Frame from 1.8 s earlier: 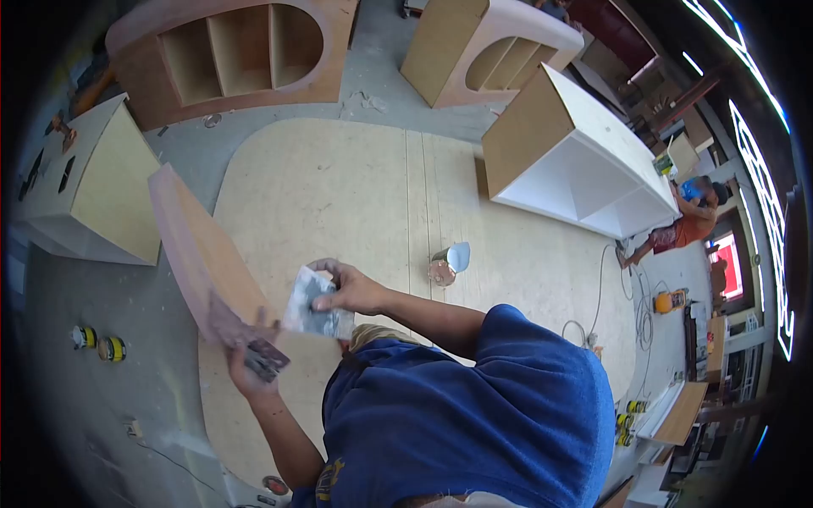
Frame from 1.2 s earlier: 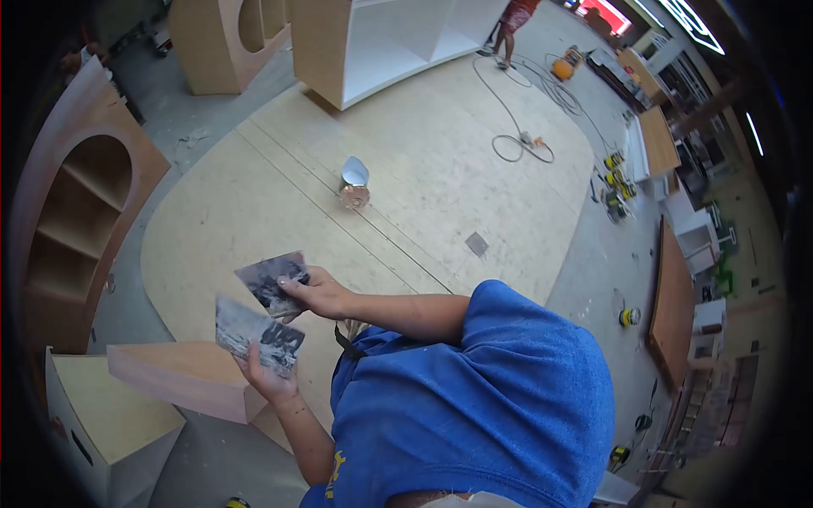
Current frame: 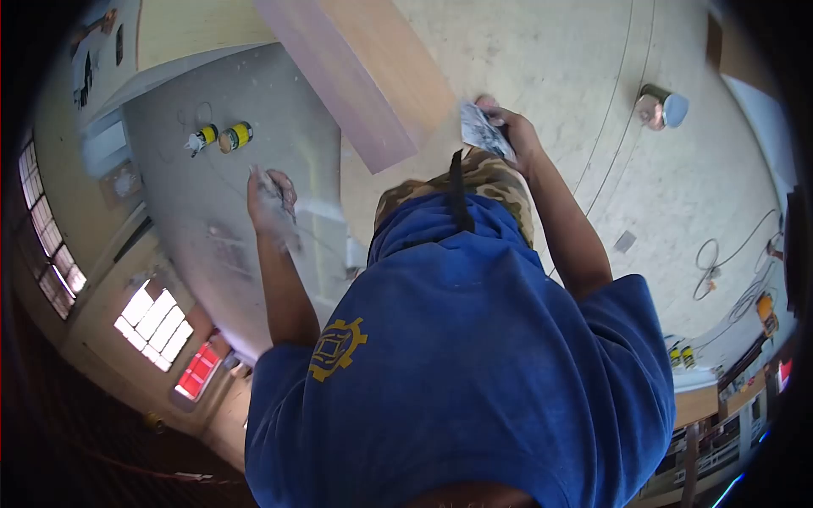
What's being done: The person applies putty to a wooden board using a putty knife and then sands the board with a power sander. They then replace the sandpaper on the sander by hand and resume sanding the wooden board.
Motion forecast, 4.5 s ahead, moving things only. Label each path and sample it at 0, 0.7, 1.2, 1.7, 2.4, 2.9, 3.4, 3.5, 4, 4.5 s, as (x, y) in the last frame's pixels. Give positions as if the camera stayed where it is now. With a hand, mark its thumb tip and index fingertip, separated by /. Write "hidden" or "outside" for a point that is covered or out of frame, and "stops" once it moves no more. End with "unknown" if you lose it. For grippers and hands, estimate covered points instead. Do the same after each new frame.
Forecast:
putty-coated curved wooden board: (362, 76) (341, 53) (329, 56) (325, 40) (325, 27) (325, 27) (325, 27) (315, 18) (347, 17) (371, 22)
putty-stained metal scraper: (277, 213) (323, 141) (322, 145) (325, 137) (295, 125) (324, 142) (295, 115) (280, 93) (287, 90) (302, 121)
putty-stained metal scraper: (484, 133) (437, 165) (410, 134) (367, 57) (384, 102) outside outside outside outside outside
left hand: (261, 187)/(280, 184) (341, 96)/(324, 79) (344, 103)/(326, 84) (347, 97)/(324, 76) (300, 72)/(305, 62) (329, 94)/(329, 76) (293, 66)/(281, 53) (283, 47)/(256, 36) (296, 44)/(268, 23) (307, 78)/(293, 58)
right hand: (488, 120)/(469, 107) (434, 147)/(434, 147) (409, 119)/(411, 121) (368, 42)/(374, 47) (394, 89)/(407, 70) outside outside outside outside outside

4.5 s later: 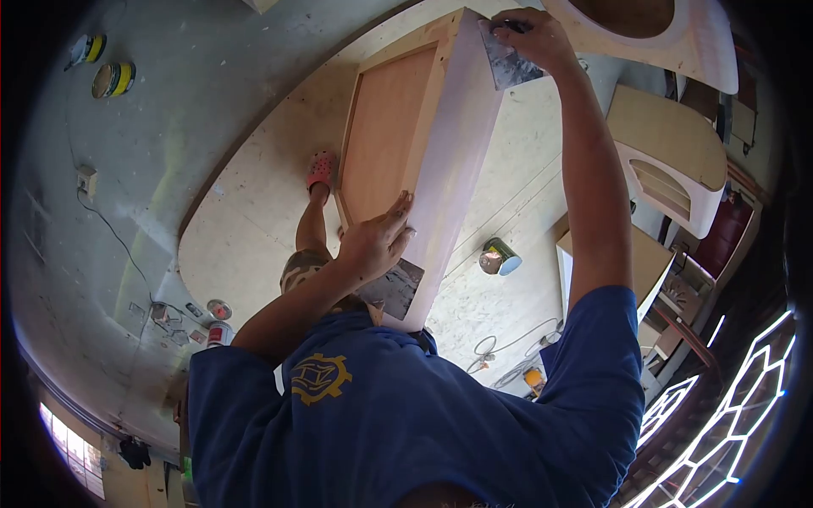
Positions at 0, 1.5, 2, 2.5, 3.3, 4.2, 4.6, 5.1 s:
putty-coated curved wooden board: (426, 159) (434, 112) stops
putty-stained metal scraper: (391, 287) (312, 371) (205, 396) (184, 182) hidden hidden hidden hidden
putty-stained metal scraper: (511, 56) (390, 354) (215, 408) (184, 182) hidden hidden hidden hidden
left hand: (410, 233)/(411, 196) (313, 353)/(305, 335) (210, 375)/(215, 369) (213, 325)/(210, 327) (89, 139)/(98, 143) (71, 75)/(73, 80) unknown
right hand: (496, 37)/(492, 23) (400, 337)/(405, 323) (218, 383)/(208, 366) (208, 165)/(207, 157) unknown

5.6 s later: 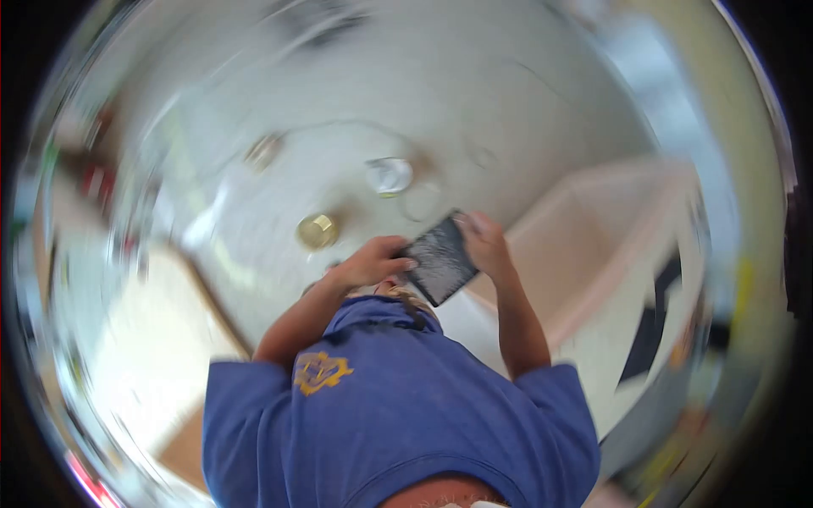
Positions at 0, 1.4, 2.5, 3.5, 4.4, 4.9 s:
worn square of sandpaper: (438, 259) (132, 261) (134, 230) (134, 230) hidden hidden
grey and orange power sander: hidden (154, 191) (154, 191) (110, 193) (105, 301) (129, 389)
left hand: (411, 264)/(413, 258) (112, 260)/(120, 258) (136, 223)/(142, 235) (90, 215)/(95, 208) (79, 324)/(86, 322) (113, 413)/(123, 415)
right hand: (457, 220)/(461, 225) (119, 264)/(123, 261) (142, 182)/(143, 180) (95, 183)/(89, 189) (78, 290)/(71, 314) (103, 392)/(101, 406)

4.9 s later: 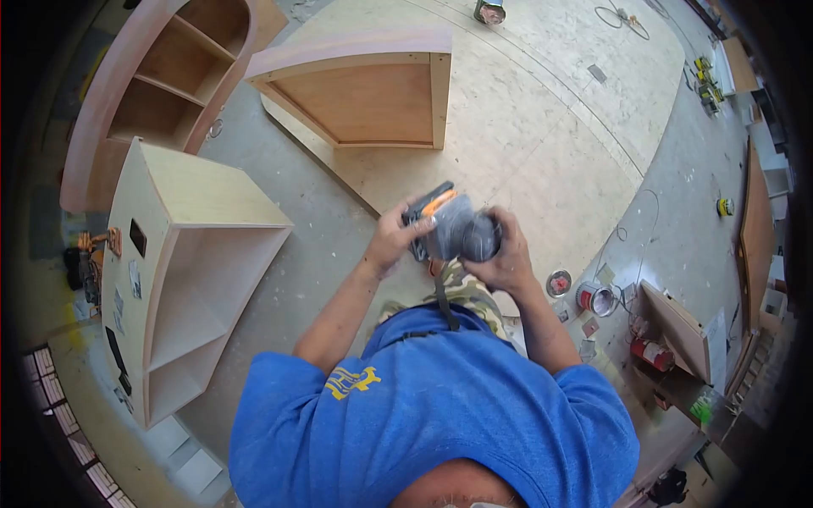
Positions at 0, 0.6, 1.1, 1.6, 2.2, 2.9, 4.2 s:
putty-coated curved wooden board: (358, 89) (369, 93) (387, 133) (370, 136) (365, 139) (376, 130) (366, 129)
grey and orange power sander: (451, 226) (421, 67) (485, 65) (429, 55) (362, 61) (394, 48) (378, 46)
left hand: (429, 218)/(428, 196) (304, 48)/(293, 33) (298, 63)/(293, 49) (296, 62)/(292, 49) (297, 64)/(292, 51) (298, 64)/(293, 50) (285, 66)/(288, 53)
right hand: (467, 255)/(487, 211) (403, 44)/(411, 9) (442, 27)/(476, 9) (390, 18)/outside (333, 31)/(350, 9) (364, 20)/outside (350, 18)/outside

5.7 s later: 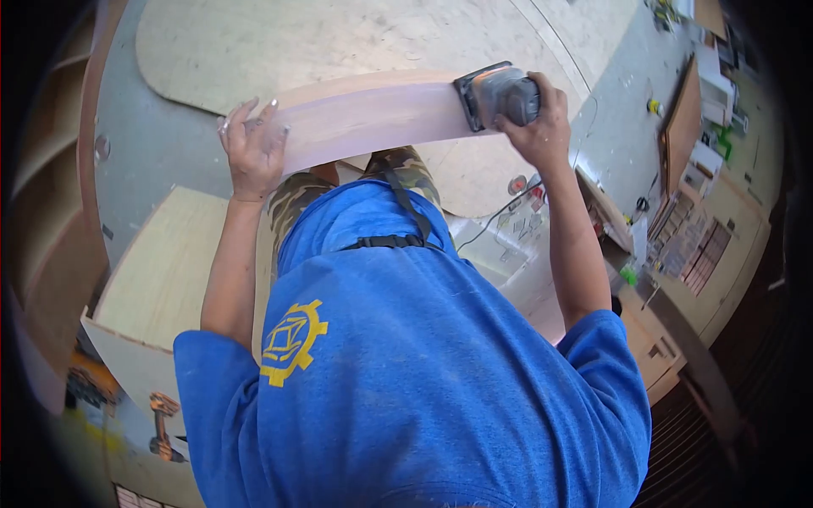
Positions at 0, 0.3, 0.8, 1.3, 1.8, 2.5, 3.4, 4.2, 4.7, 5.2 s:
putty-coated curved wooden board: (368, 117) (335, 126) (344, 128) (304, 153) (387, 114) (368, 130) (388, 93) (520, 176) (450, 119) (389, 109)
grey and orange power sander: (498, 98) (349, 113) (216, 192) (220, 155) (238, 174) (436, 106) (588, 153) (527, 289) (532, 218) (549, 147)
left hand: (283, 127)/(272, 98) (231, 144)/(236, 139) (244, 148)/(256, 126) (241, 133)/(255, 115) (233, 134)/(247, 115) (226, 128)/(254, 115) (218, 117)/(208, 113) (518, 272)/(523, 248) (389, 116)/(380, 79) (230, 135)/(214, 146)
right hand: (502, 117)/(531, 74) (378, 136)/(362, 76) (246, 208)/(201, 212) (252, 156)/(202, 128) (275, 186)/(227, 173) (432, 133)/(472, 80) (587, 162)/(615, 154) (521, 315)/(533, 294) (531, 235)/(558, 205) (570, 162)/(561, 136)

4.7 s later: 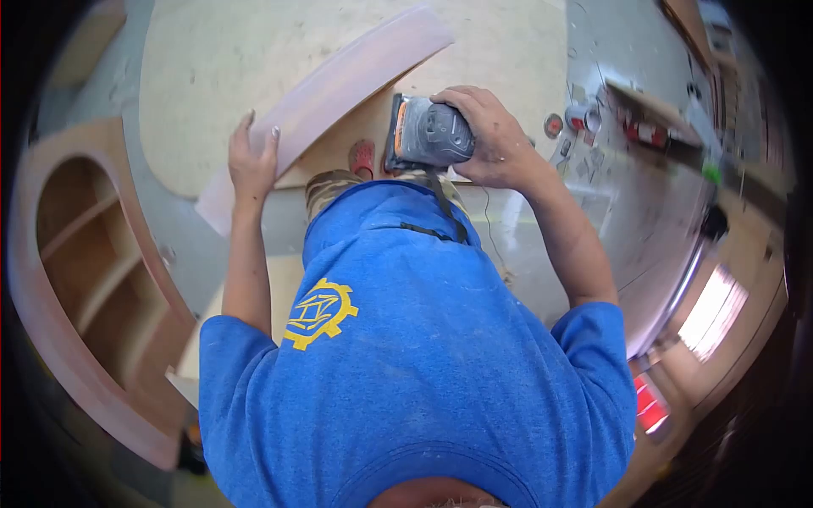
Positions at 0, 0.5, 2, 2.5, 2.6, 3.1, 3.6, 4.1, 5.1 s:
putty-coated curved wooden board: (324, 102) (323, 122) (326, 121) (322, 121) (325, 120) (322, 116) (318, 116) (315, 118) (287, 133)
grey and orange power sander: (428, 133) (442, 54) (460, 38) (388, 88) (406, 78) (438, 60) (371, 113) (433, 63) (301, 163)
left hand: (274, 134)/(251, 116) (210, 207)/(212, 219) (207, 212)/(212, 222) (207, 212)/(210, 221) (206, 212)/(209, 222) (208, 208)/(212, 220) (209, 205)/(215, 214) (208, 203)/(214, 214) (210, 198)/(213, 203)
right hand: (455, 154)/(440, 99) (481, 52)/(438, 35) (500, 45)/(461, 21) (423, 99)/(384, 88) (438, 92)/(402, 81) (479, 63)/(439, 45) (407, 118)/(365, 113) (475, 60)/(431, 50) (333, 157)/(294, 154)

